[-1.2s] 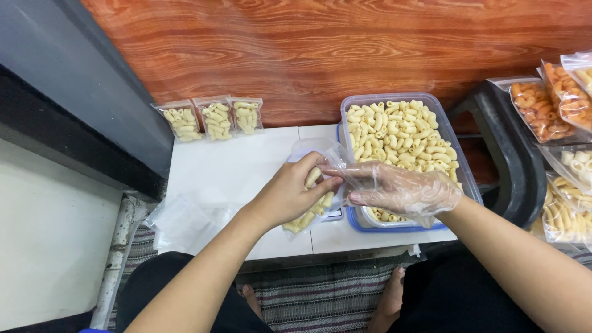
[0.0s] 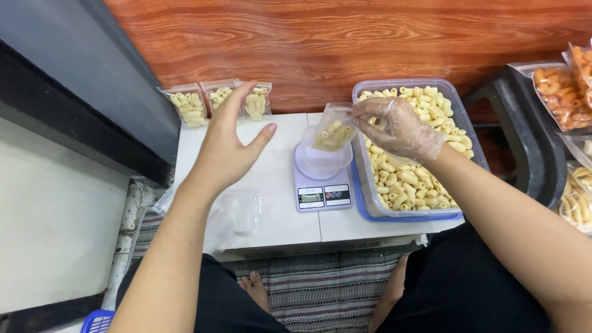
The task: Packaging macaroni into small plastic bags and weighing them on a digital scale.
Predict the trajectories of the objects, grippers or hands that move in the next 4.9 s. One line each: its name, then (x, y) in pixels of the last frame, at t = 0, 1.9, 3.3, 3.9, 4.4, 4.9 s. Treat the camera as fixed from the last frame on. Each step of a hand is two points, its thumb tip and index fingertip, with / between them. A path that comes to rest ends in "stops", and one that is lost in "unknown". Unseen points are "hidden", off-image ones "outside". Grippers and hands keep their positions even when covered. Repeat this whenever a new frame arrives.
small clear zip bag of macaroni: (334, 130) (326, 152) (324, 148) (332, 142) (342, 133) (353, 156)
right hand: (360, 125)/(351, 120) (366, 138)/(357, 135) (345, 161)/(334, 145) (345, 138)/(342, 137) (384, 108)/(366, 109) (373, 145)/(366, 143)

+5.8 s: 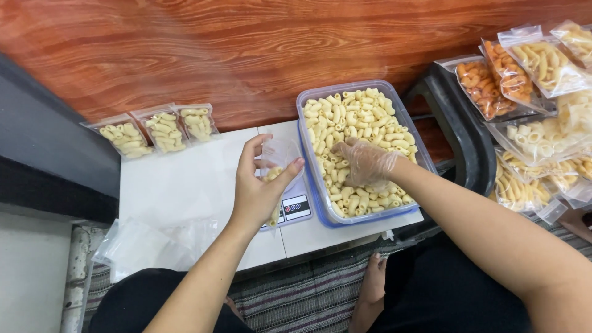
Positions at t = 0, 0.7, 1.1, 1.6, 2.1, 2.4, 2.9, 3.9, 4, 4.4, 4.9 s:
small clear zip bag of macaroni: (275, 180) (308, 182) (329, 177) (351, 165) (350, 152) (350, 148) (359, 160) (355, 154) (356, 153) (350, 154) (340, 152)
left hand: (303, 161)/(271, 136) (334, 192)/(308, 151) (343, 189)/(328, 155) (364, 178)/(348, 148) (364, 166)/(344, 136) (361, 163)/(342, 133) (372, 175)/(352, 148) (365, 169)/(345, 141) (367, 169)/(347, 140) (373, 162)/(345, 129) (355, 163)/(334, 131)
right hand: (348, 183)/(336, 153) (346, 146)/(347, 147) (363, 119)/(355, 147) (367, 108)/(352, 130) (365, 115)/(348, 123) (366, 128)/(357, 131) (369, 132)/(365, 157) (361, 136)/(365, 145) (361, 134)/(364, 147) (375, 128)/(368, 144) (368, 149)/(356, 148)

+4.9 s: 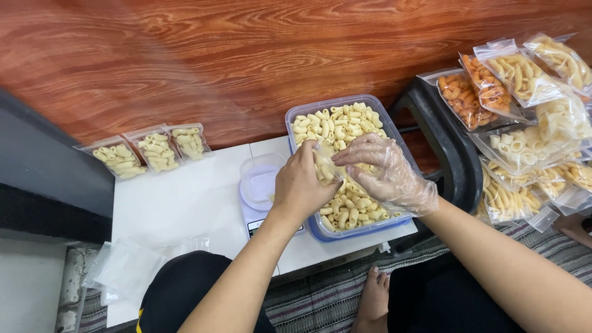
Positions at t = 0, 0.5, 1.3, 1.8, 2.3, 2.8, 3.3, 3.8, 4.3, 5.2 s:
small clear zip bag of macaroni: (324, 168) (320, 192) (316, 190) (319, 185) (320, 192) (315, 209) (314, 215) (306, 208) (309, 201) (309, 209)
left hand: (339, 179)/(318, 148) (347, 202)/(328, 152) (335, 184)/(328, 178) (336, 182)/(327, 171) (337, 182)/(328, 176) (338, 198)/(330, 196) (337, 208)/(333, 207) (326, 195)/(323, 192) (330, 202)/(319, 185) (334, 205)/(325, 200)
right hand: (349, 166)/(337, 165) (344, 179)/(330, 180) (348, 191)/(345, 187) (349, 192)/(338, 186) (351, 182)/(347, 182) (351, 202)/(342, 193) (346, 213)/(347, 209) (358, 190)/(332, 205) (347, 176)/(330, 176) (333, 196)/(338, 190)

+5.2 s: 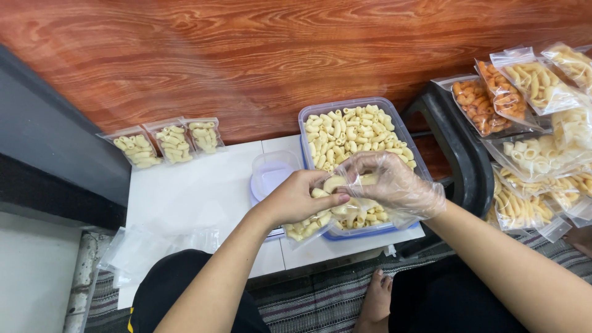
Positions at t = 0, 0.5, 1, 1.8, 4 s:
small clear zip bag of macaroni: (319, 205) (317, 204) (320, 205) (298, 176) (274, 186)
left hand: (344, 203)/(335, 198) (341, 198)/(330, 195) (350, 204)/(335, 196) (320, 185)/(303, 161) outside
right hand: (343, 194)/(348, 188) (349, 186)/(348, 178) (340, 197)/(341, 190) (323, 170)/(318, 180) (294, 199)/(292, 190)

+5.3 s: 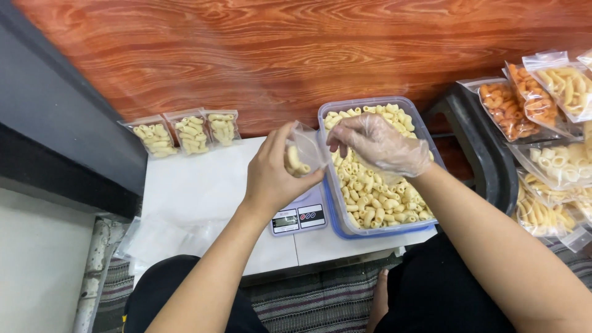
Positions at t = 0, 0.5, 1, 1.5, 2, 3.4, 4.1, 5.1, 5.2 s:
small clear zip bag of macaroni: (300, 159) (300, 165) (305, 169) (303, 169) (306, 170) (310, 176) (305, 173) (306, 184) (304, 182)
few macaroni pieces: hidden hidden hidden hidden (347, 136) (325, 158) (316, 153) hidden hidden
left hand: (323, 170)/(297, 124) (323, 177)/(299, 137) (325, 181)/(302, 140) (325, 183)/(301, 141) (325, 183)/(303, 145) (329, 193)/(310, 153) (329, 187)/(304, 148) (326, 201)/(309, 161) (325, 199)/(307, 163)
right hand: (332, 137)/(330, 154) (355, 187)/(347, 166) (357, 174)/(349, 167) (362, 167)/(355, 158) (355, 140)/(352, 124) (332, 166)/(324, 147) (325, 159)/(325, 148) (329, 184)/(311, 191) (333, 180)/(311, 186)

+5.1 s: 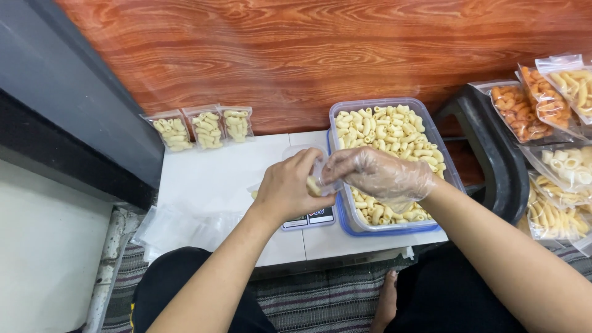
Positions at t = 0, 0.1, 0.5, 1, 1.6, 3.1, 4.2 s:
small clear zip bag of macaroni: (315, 180) (314, 178) (311, 170) (315, 189) (318, 184) (311, 182) (298, 166)
left hand: (335, 198)/(319, 158) (334, 196)/(317, 160) (336, 183)/(311, 149) (344, 205)/(327, 166) (341, 199)/(325, 162) (335, 198)/(319, 160) (327, 175)/(300, 138)
right hand: (339, 180)/(321, 186) (343, 176)/(321, 182) (365, 165)/(364, 164) (332, 186)/(324, 176) (322, 185)/(323, 178) (332, 184)/(323, 173) (306, 180)/(299, 173)

